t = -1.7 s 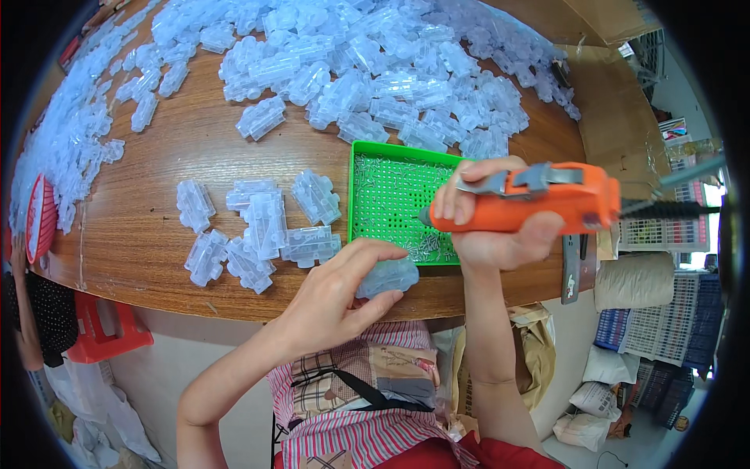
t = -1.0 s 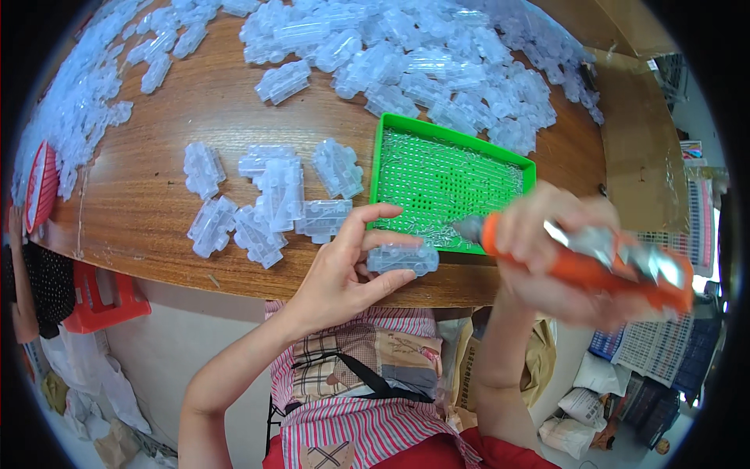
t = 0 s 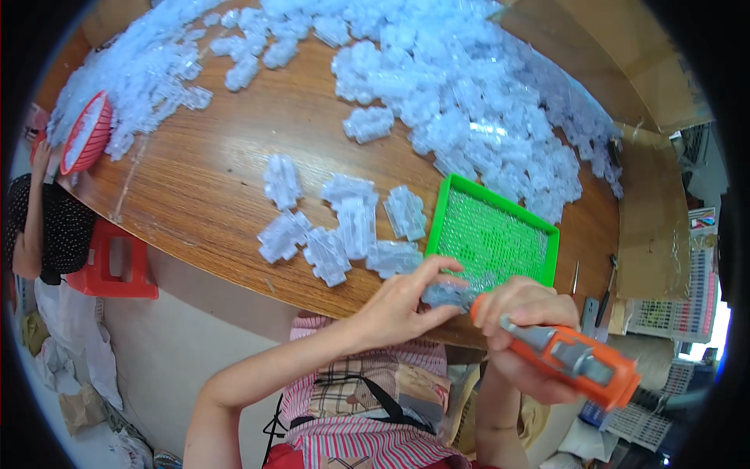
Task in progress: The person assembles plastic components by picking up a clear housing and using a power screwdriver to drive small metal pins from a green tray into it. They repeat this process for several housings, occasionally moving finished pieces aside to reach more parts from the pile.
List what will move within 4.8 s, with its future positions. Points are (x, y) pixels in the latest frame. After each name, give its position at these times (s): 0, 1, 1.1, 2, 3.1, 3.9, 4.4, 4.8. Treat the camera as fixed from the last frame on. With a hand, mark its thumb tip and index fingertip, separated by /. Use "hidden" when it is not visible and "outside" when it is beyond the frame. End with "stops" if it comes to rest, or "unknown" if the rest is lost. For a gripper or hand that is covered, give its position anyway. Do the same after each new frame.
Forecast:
orange power screwdriver: (553, 349) (578, 265) (576, 264) (587, 280) (566, 347) (583, 260) (572, 255) (589, 282)
clear plastic housing: (445, 295) hidden hidden (318, 209) stops
clear plastic housing: (368, 123) (382, 135) (395, 159) (457, 299) (454, 298) (375, 208) stops
clear plastic housing: hidden hidden hidden hidden hidden (454, 126) (445, 283) (451, 288)
left hand: (451, 311)/(453, 265) (373, 138)/(379, 110) (382, 148)/(388, 120) (448, 317)/(455, 285) (451, 311)/(454, 282) (445, 133)/(458, 106) (429, 292)/(443, 269) (440, 307)/(446, 270)
right hand: (569, 420)/(526, 316) (605, 294)/(546, 233) (603, 291)/(545, 232) (619, 317)/(566, 243) (587, 409)/(535, 311) (613, 286)/(549, 229) (597, 272)/(533, 227) (625, 319)/(568, 250)

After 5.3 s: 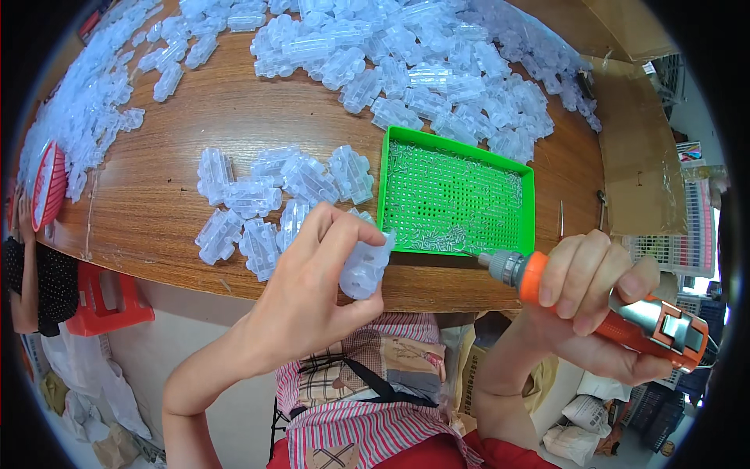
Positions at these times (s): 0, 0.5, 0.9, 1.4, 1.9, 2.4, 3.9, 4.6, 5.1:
orange power screwdriver: (609, 310) (598, 308) (550, 302) (535, 299) (514, 300) (583, 225) (545, 202) (581, 324) (531, 322)
clear plastic housing: (366, 264) (398, 244) (392, 251) (398, 254) (300, 206) (233, 174) (189, 213) stops
clear plastic housing: hidden hidden hidden hidden hidden hidden (377, 262) (410, 261) (402, 261)
left hand: (371, 285)/(381, 240) (413, 265)/(411, 214) (413, 262)/(386, 191) (417, 260)/(407, 201) (415, 259)/(410, 199) (259, 181)/(236, 160) (368, 296)/(370, 240) (413, 284)/(409, 184) (415, 276)/(417, 185)
right hand: (648, 392)/(635, 285) (644, 384)/(607, 279) (588, 427)/(530, 310) (553, 405)/(465, 266) (534, 397)/(417, 228) (629, 260)/(548, 191) (575, 220)/(494, 175) (621, 411)/(571, 301) (543, 425)/(476, 300)

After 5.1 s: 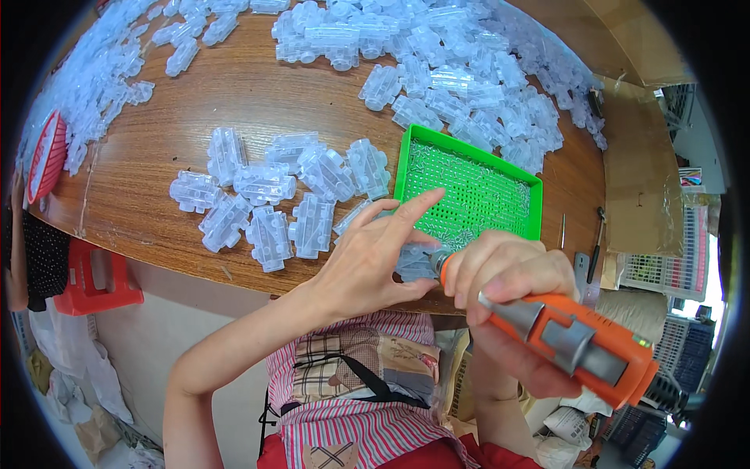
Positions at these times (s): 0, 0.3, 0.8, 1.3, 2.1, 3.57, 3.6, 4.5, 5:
orange power screwdriver: (548, 328) (546, 339) (604, 261) (587, 233) (558, 214) (614, 306) (612, 306) (577, 309) (548, 340)
clear plastic housing: (417, 261) (421, 265) (242, 160) (220, 152) (188, 140) stops
clear plastic housing: hidden hidden hidden (332, 45) (410, 259) (430, 252) (430, 252) (423, 263) (424, 265)
left hand: (425, 277)/(439, 188) (430, 291)/(445, 208) (250, 167)/(250, 127) (307, 40)/(327, 10) (406, 272)/(410, 244) (436, 275)/(466, 198) (437, 276)/(464, 198) (429, 291)/(444, 205) (433, 290)/(449, 220)
right hand: (552, 427)/(500, 305) (525, 437)/(474, 302) (641, 304)/(580, 226) (622, 271)/(547, 196) (592, 236)/(512, 183) (651, 372)/(626, 270) (651, 372)/(626, 269) (609, 390)/(542, 277) (537, 425)/(488, 297)

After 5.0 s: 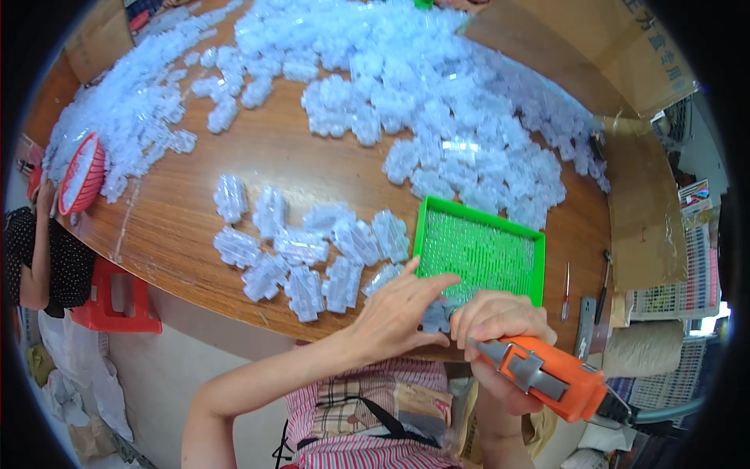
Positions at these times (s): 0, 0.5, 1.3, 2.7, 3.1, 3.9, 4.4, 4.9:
orange power screwdriver: (530, 367) (593, 300) (561, 270) (546, 352) (518, 367) (583, 293) (577, 292) (562, 274)
clear plastic housing: (435, 315) (304, 224) (298, 191) stops
clear plastic housing: (401, 161) (401, 161) (407, 256) (430, 314) (429, 315) (301, 186) (265, 200) (232, 213)
clear plastic housing: hidden hidden hidden hidden hidden hidden (330, 127) (431, 315)
left hand: (442, 337)/(455, 277) (307, 245)/(292, 198) (396, 269)/(407, 229) (438, 329)/(438, 257) (436, 325)/(446, 265) (315, 191)/(307, 161) (321, 141)/(322, 111) (419, 338)/(442, 274)
right hand: (526, 438)/(480, 336) (627, 335)/(572, 272) (578, 288)/(520, 243) (587, 418)/(525, 327) (532, 438)/(483, 337) (619, 317)/(561, 265) (604, 317)/(546, 263) (587, 292)/(521, 245)

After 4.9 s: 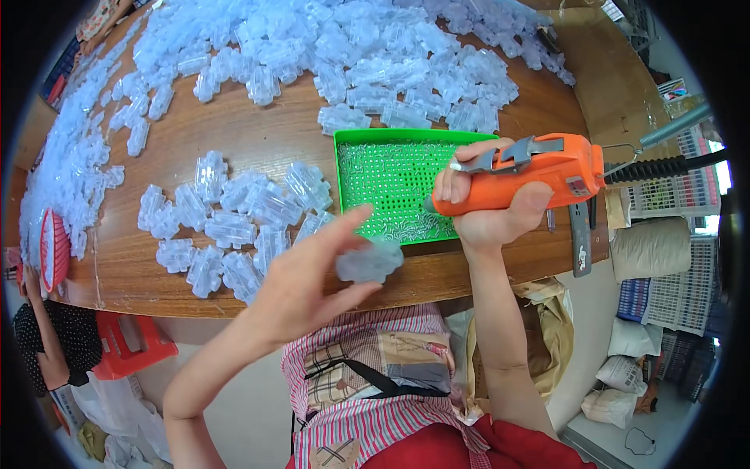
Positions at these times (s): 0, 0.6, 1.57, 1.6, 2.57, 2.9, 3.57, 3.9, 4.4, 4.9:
orange power screwdriver: (518, 177) (506, 177) (565, 289) (567, 288) (562, 293) (480, 290) (408, 350) (532, 156) hidden hidden
clear plastic housing: (369, 260) (390, 254) (346, 262) (346, 265) (386, 260) (380, 259) (378, 259) (361, 261) (213, 208) (205, 220)
left hand: (368, 288)/(364, 211) (390, 278)/(376, 214) (361, 280)/(361, 218) (358, 279)/(364, 214) (400, 290)/(380, 202) (392, 279)/(368, 200) (393, 273)/(374, 198) (375, 279)/(352, 198) (227, 210)/(220, 179) (295, 94)/(263, 69)
right hand: (556, 195)/(458, 153) (540, 193)/(450, 154) (650, 360)/(582, 250) (650, 359)/(584, 249) (628, 357)/(548, 250) (581, 378)/(471, 262) (485, 420)/(399, 284) (579, 155)/(481, 128) unknown

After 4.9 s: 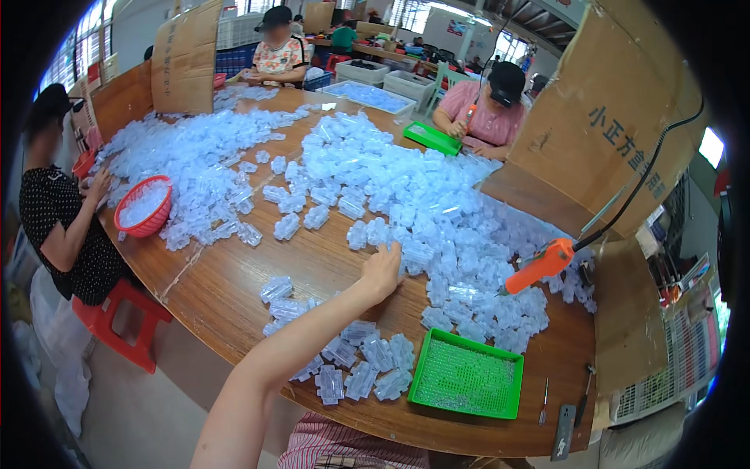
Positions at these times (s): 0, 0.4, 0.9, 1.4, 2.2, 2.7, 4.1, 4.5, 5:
orange power screwdriver: (539, 267) (539, 267) (539, 267) (539, 267) (550, 315) (522, 328) (499, 397) (473, 394) (531, 356)
clear plastic housing: (396, 265) (367, 262) (231, 202) hidden hidden hidden hidden hidden hidden
clear plastic housing: hidden (404, 267) (404, 267) (404, 267) (413, 328) (431, 401) (431, 410) (427, 407) (355, 342)
left hand: (402, 279)/(391, 250) (358, 263)/(358, 256) (220, 203)/(223, 201) (356, 252)/(351, 245) (407, 321)/(413, 315) (422, 401)/(424, 391) (425, 420)/(428, 400) (425, 418)/(427, 397) (347, 352)/(345, 329)

